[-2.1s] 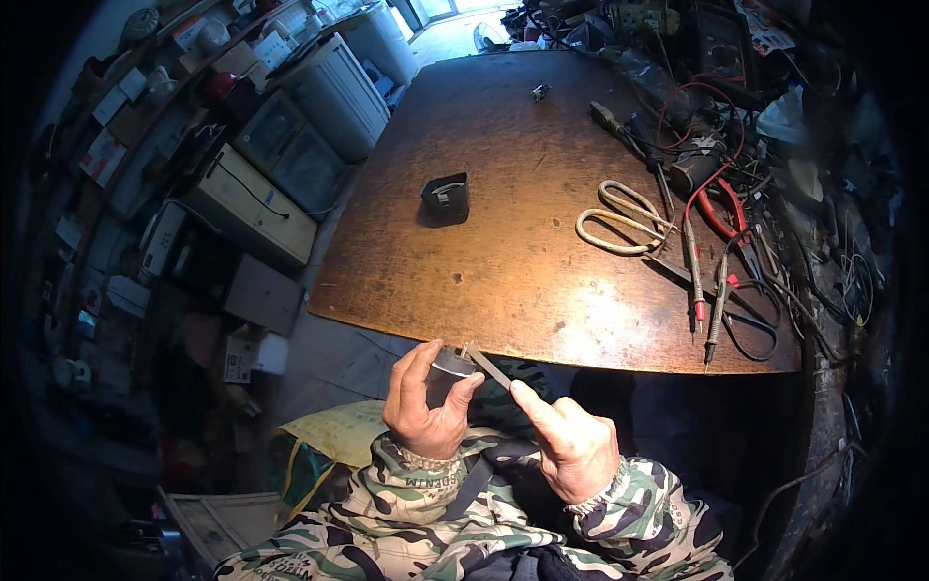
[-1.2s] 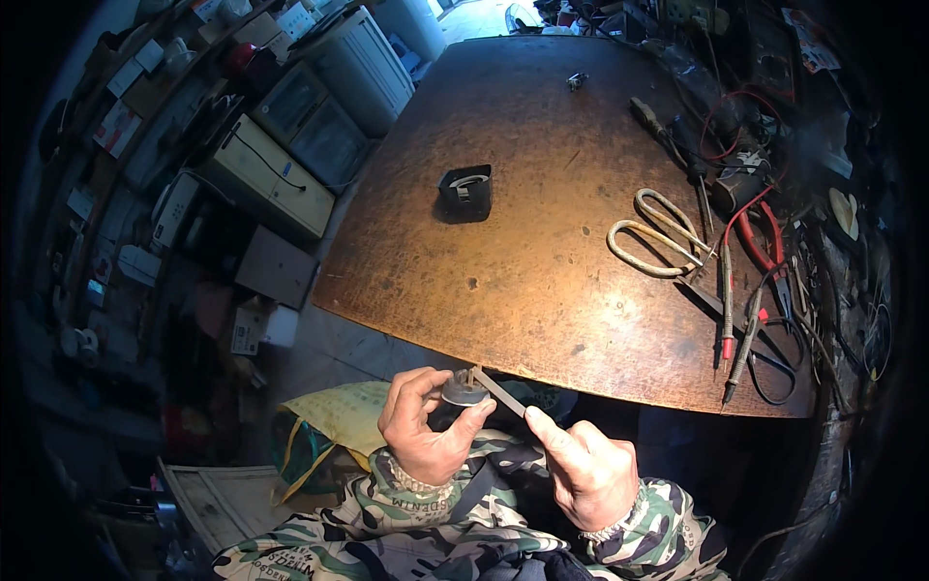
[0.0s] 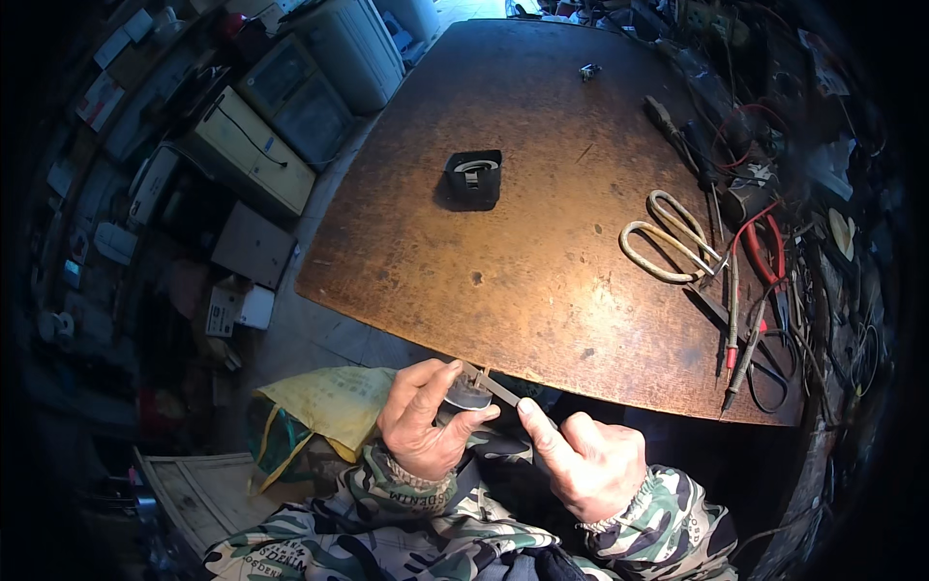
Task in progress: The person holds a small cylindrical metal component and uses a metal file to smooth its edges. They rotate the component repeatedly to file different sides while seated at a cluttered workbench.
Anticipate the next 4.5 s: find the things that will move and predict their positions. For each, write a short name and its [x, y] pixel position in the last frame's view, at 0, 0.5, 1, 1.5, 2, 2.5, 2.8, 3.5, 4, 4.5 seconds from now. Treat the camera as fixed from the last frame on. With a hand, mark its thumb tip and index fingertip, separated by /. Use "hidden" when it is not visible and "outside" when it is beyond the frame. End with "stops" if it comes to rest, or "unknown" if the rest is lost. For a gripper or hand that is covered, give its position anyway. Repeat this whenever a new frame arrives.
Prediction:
small metal component with prongs: [467, 391] [472, 393] [473, 395] [458, 388] [456, 384] [463, 384] [451, 383] stops
flat metal file: [507, 395] [511, 397] [525, 406] [502, 393] [474, 361] [502, 384] [501, 389] [510, 402] [502, 394] [492, 381]
right hand: [556, 455]/[529, 403] [550, 456]/[528, 405] [566, 453]/[540, 405] [545, 446]/[519, 392] [530, 429]/[505, 376] [555, 442]/[522, 392] [550, 443]/[525, 399] [556, 448]/[525, 406] [552, 442]/[523, 400] [542, 434]/[510, 391]

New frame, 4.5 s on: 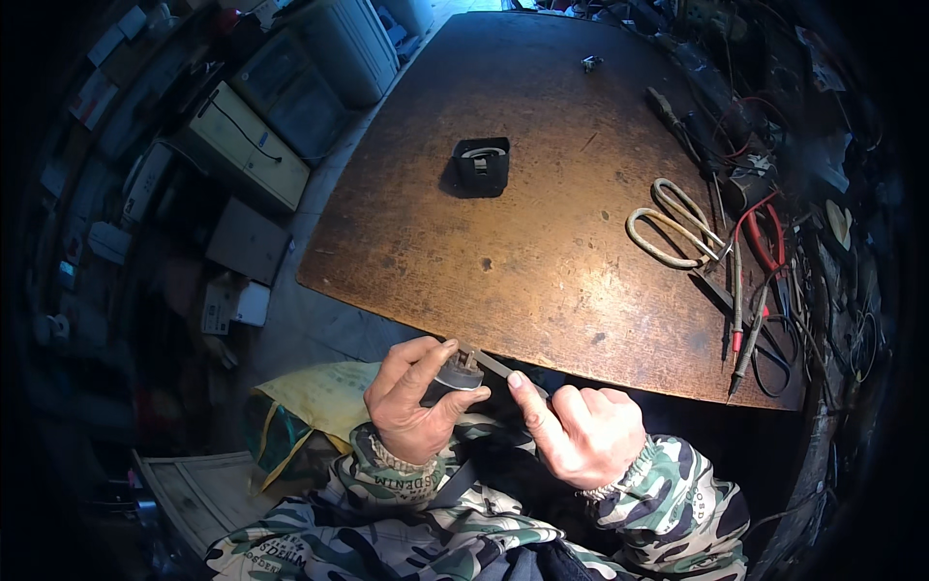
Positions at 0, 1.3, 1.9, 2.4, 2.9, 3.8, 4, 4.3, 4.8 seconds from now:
flat metal file: [501, 370] [504, 376] [504, 383] [483, 358] [500, 386] [493, 377] [465, 326] [461, 324] [496, 379]
left hand: [488, 394]/[453, 342] [490, 396]/[446, 333] [447, 372]/[439, 340] [447, 371]/[441, 345] [443, 370]/[443, 348] [446, 367]/[441, 345] [442, 369]/[437, 346] [441, 367]/[434, 345] [448, 368]/[440, 344]
right hand: [552, 423]/[521, 380] [551, 428]/[519, 388] [543, 435]/[520, 394] [534, 426]/[510, 376] [541, 438]/[511, 390] [527, 428]/[503, 379] [519, 416]/[489, 356] [515, 411]/[486, 350] [528, 436]/[505, 387]

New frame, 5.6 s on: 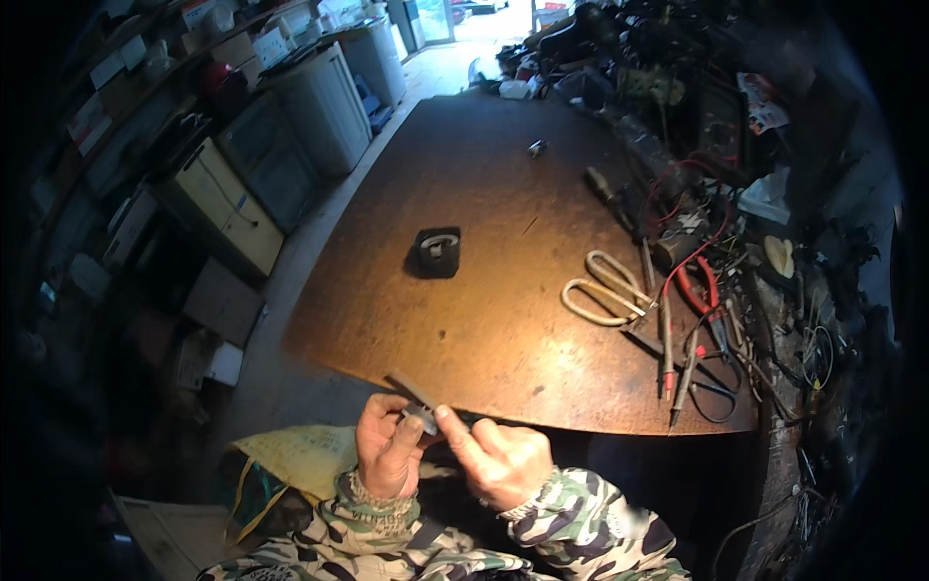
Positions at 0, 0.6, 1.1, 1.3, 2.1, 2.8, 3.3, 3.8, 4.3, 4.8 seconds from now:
flat metal file: [421, 399] [488, 406] [475, 428] [476, 433] [471, 428] [488, 435] [467, 423] [477, 434] [477, 443] [479, 427]
left hand: [411, 418]/[406, 402] [420, 418]/[413, 401] [424, 420]/[416, 401] [424, 421]/[416, 401] [424, 420]/[417, 399] [449, 436]/[416, 402] stops
right hand: [475, 455]/[447, 413] [505, 447]/[489, 419] [497, 448]/[475, 423] [498, 448]/[473, 426] [511, 476]/[476, 436] [531, 482]/[497, 447] [510, 475]/[477, 440] [513, 484]/[484, 448] [512, 493]/[484, 448] [507, 475]/[484, 434]

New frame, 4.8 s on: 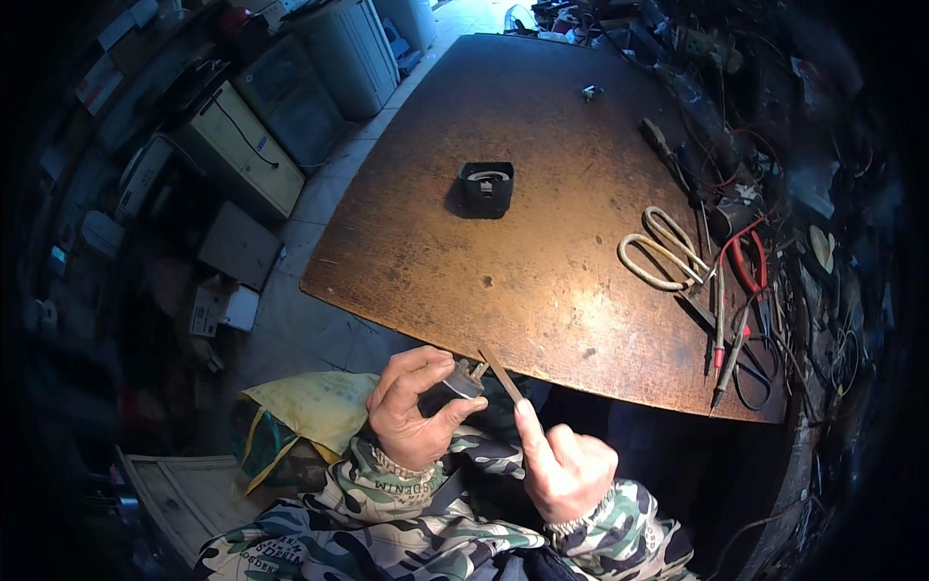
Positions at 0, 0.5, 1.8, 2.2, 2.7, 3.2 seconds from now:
flat metal file: [509, 386] [504, 397] [513, 393] [515, 396] stops
left hand: [481, 401]/[447, 364] [481, 400]/[448, 359] [466, 389]/[456, 348] [482, 395]/[451, 358] [493, 401]/[452, 371] [497, 398]/[461, 380]
right hand: [534, 441]/[515, 395] [539, 452]/[512, 414] [536, 449]/[521, 414] [544, 449]/[523, 415] [550, 462]/[529, 426] [542, 463]/[526, 423]

